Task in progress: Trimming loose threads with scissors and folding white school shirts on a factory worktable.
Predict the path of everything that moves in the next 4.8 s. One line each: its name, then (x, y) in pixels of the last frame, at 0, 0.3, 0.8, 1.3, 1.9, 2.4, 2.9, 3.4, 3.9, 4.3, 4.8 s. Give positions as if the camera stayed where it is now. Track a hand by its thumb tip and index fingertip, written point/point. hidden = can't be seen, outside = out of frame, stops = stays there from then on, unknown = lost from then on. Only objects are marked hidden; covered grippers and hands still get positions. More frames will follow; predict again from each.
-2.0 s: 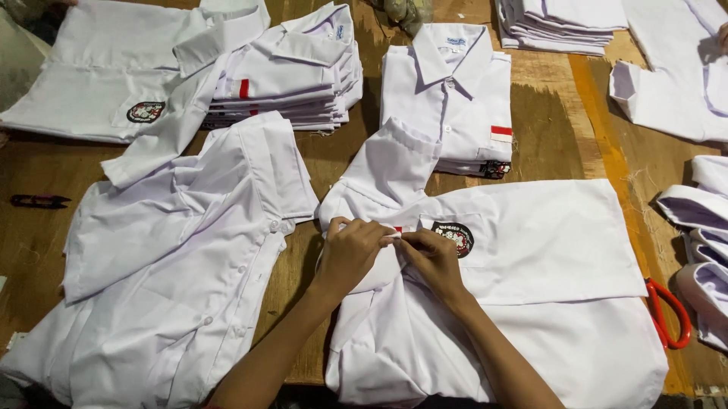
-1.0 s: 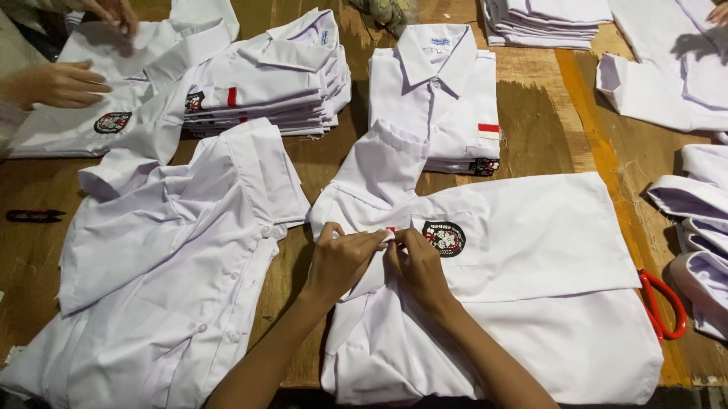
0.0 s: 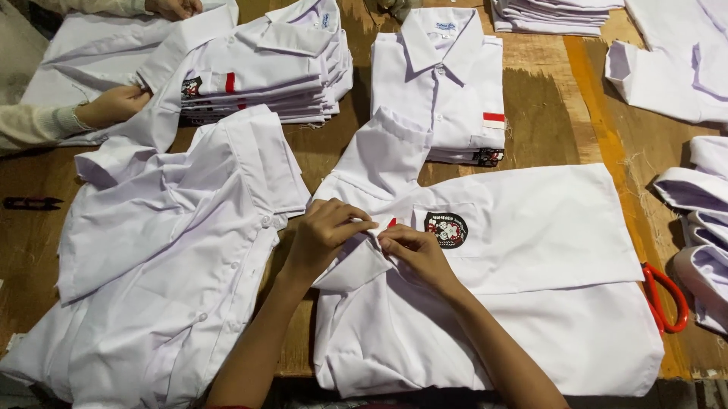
white short-sleeved school shirt with badge: (478, 282) (478, 283) (477, 284) (478, 285) (479, 287) (479, 288) (470, 294) (466, 293) stops
left hand: (364, 225)/(368, 228) (368, 231)/(363, 224) (378, 245)/(366, 249) (383, 249)/(372, 256) (359, 233)/(352, 249) (350, 274)/(335, 290) (333, 324)/(328, 304) (321, 315)/(319, 301) (299, 330)/(292, 342) (289, 327)/(291, 329) (285, 324)/(277, 329)
right hand: (382, 245)/(376, 240) (380, 245)/(378, 241) (377, 252)/(383, 250) (386, 250)/(388, 251) (381, 247)/(379, 234) (366, 276)/(362, 262) (372, 243)/(359, 249) (334, 253)/(337, 241) (272, 263)/(287, 258) (276, 238)/(301, 246) (280, 236)/(299, 246)

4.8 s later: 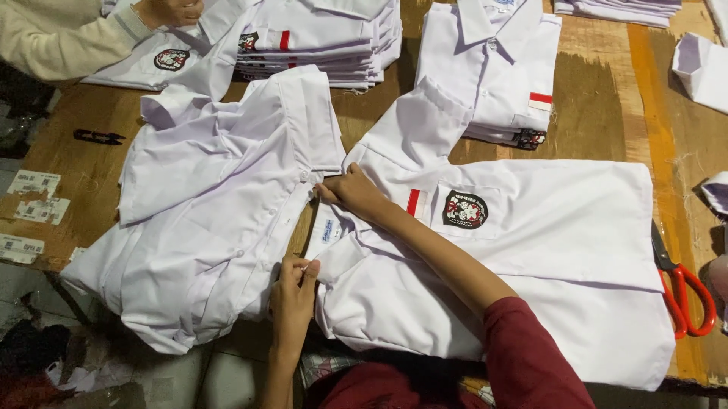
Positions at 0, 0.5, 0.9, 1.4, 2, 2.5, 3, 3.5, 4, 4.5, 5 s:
left hand: (315, 265)/(307, 270) (314, 247)/(305, 241) (311, 245)/(302, 239) (287, 234)/(274, 220) (324, 198)/(340, 184) (358, 182)/(344, 184) (347, 158)/(343, 166) (407, 194)/(416, 170) (402, 182)/(405, 152) (364, 162)/(361, 143) (360, 158)/(352, 150)
right hand: (317, 187)/(333, 199) (310, 320)/(318, 306) (310, 324)/(317, 316) (328, 290)/(325, 281) (331, 293)/(314, 265) (332, 303)/(313, 271) (335, 309)/(315, 273) (444, 218)/(439, 194) (480, 224)/(475, 197) (651, 244)/(665, 243) (628, 236)/(645, 244)

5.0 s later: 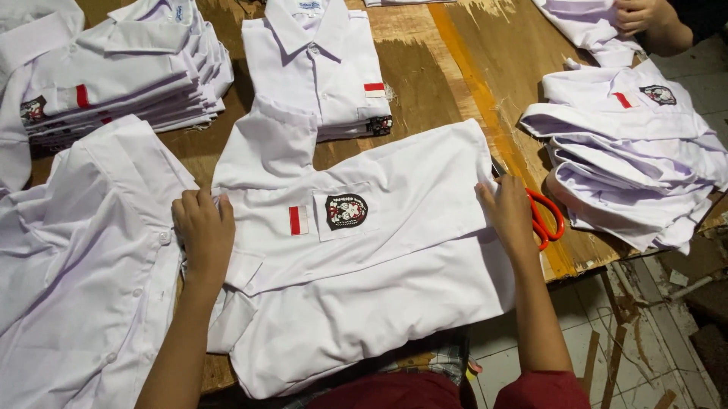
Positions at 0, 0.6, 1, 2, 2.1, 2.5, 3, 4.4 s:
left hand: (222, 199)/(209, 194) (216, 189)/(211, 186) (215, 190)/(206, 183) (298, 194)/(305, 179) (352, 189)/(350, 172) (360, 166)/(347, 172) (374, 158)/(359, 154) (480, 119)/(467, 125)
right hand: (478, 186)/(493, 187) (495, 194)/(511, 196) (495, 181)/(505, 181) (465, 126)/(472, 122) (464, 121)/(467, 122) (489, 123)/(498, 127) (491, 138)/(489, 150) (506, 190)/(507, 179)

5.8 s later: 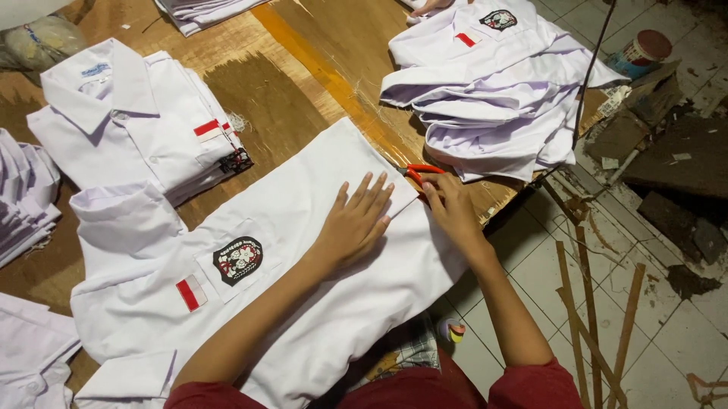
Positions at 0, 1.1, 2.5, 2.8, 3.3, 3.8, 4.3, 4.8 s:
left hand: (390, 217)/(393, 186) (256, 245)/(241, 215) (68, 260)/(71, 261) (83, 262)/(63, 269) (165, 291)/(149, 265) (170, 288)/(163, 273) (46, 302)/(95, 269) (107, 295)/(92, 274)
right hand: (423, 185)/(420, 180) (277, 201)/(270, 175) (172, 344)/(141, 329) (167, 344)/(136, 331) (182, 288)/(167, 277) (119, 233)/(124, 224) (191, 327)/(184, 315) (168, 335)/(168, 322)

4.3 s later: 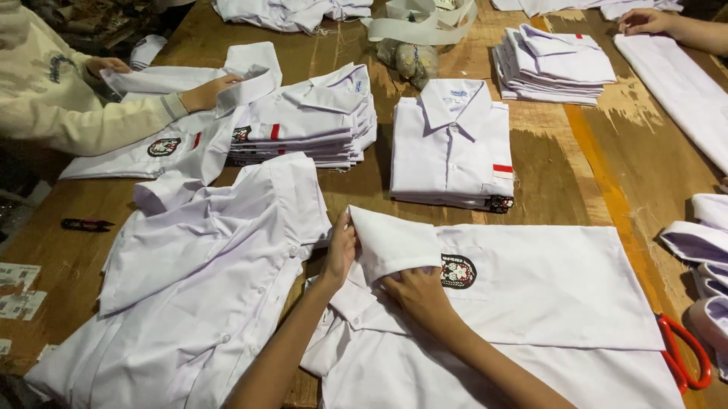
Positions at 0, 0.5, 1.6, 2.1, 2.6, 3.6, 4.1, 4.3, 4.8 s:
left hand: (345, 212)/(366, 211) (367, 233)/(362, 212) (366, 243)/(350, 215) (367, 237)/(354, 216) (362, 239)/(349, 208) (368, 242)/(347, 211) (367, 244)/(347, 210) (364, 236)/(345, 209) (354, 228)/(362, 201)
right hand: (384, 296)/(386, 284) (379, 290)/(384, 281) (388, 290)/(384, 267) (394, 287)/(392, 271) (394, 287)/(391, 269) (428, 241)/(437, 231) (424, 246)/(434, 236) (434, 236)/(437, 233) (443, 237)/(441, 220)

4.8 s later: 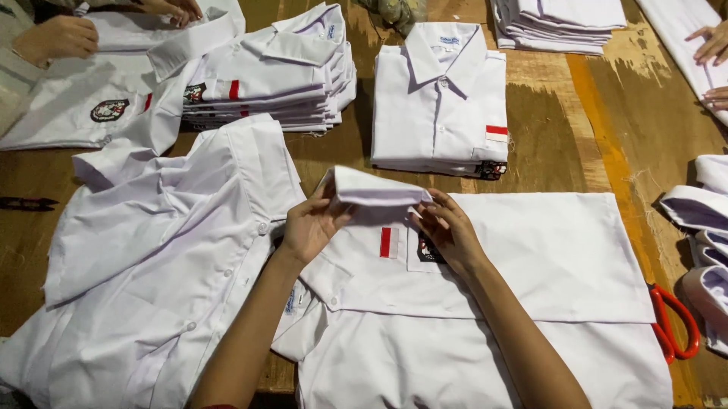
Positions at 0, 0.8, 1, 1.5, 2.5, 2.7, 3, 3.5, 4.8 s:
left hand: (328, 202)/(337, 172) (375, 234)/(373, 199) (375, 233)/(366, 197) (361, 221)/(361, 195) (389, 260)/(404, 236) (388, 259)/(404, 234) (388, 261)/(403, 237) (429, 318)/(441, 279) (366, 264)/(374, 235)
right hand: (428, 210)/(426, 191) (391, 247)/(382, 218) (410, 250)/(401, 220) (531, 250)/(528, 222) (459, 271)/(453, 238) (417, 282)/(409, 252) (446, 300)/(438, 267) (435, 332)/(424, 298) (556, 300)/(552, 267)

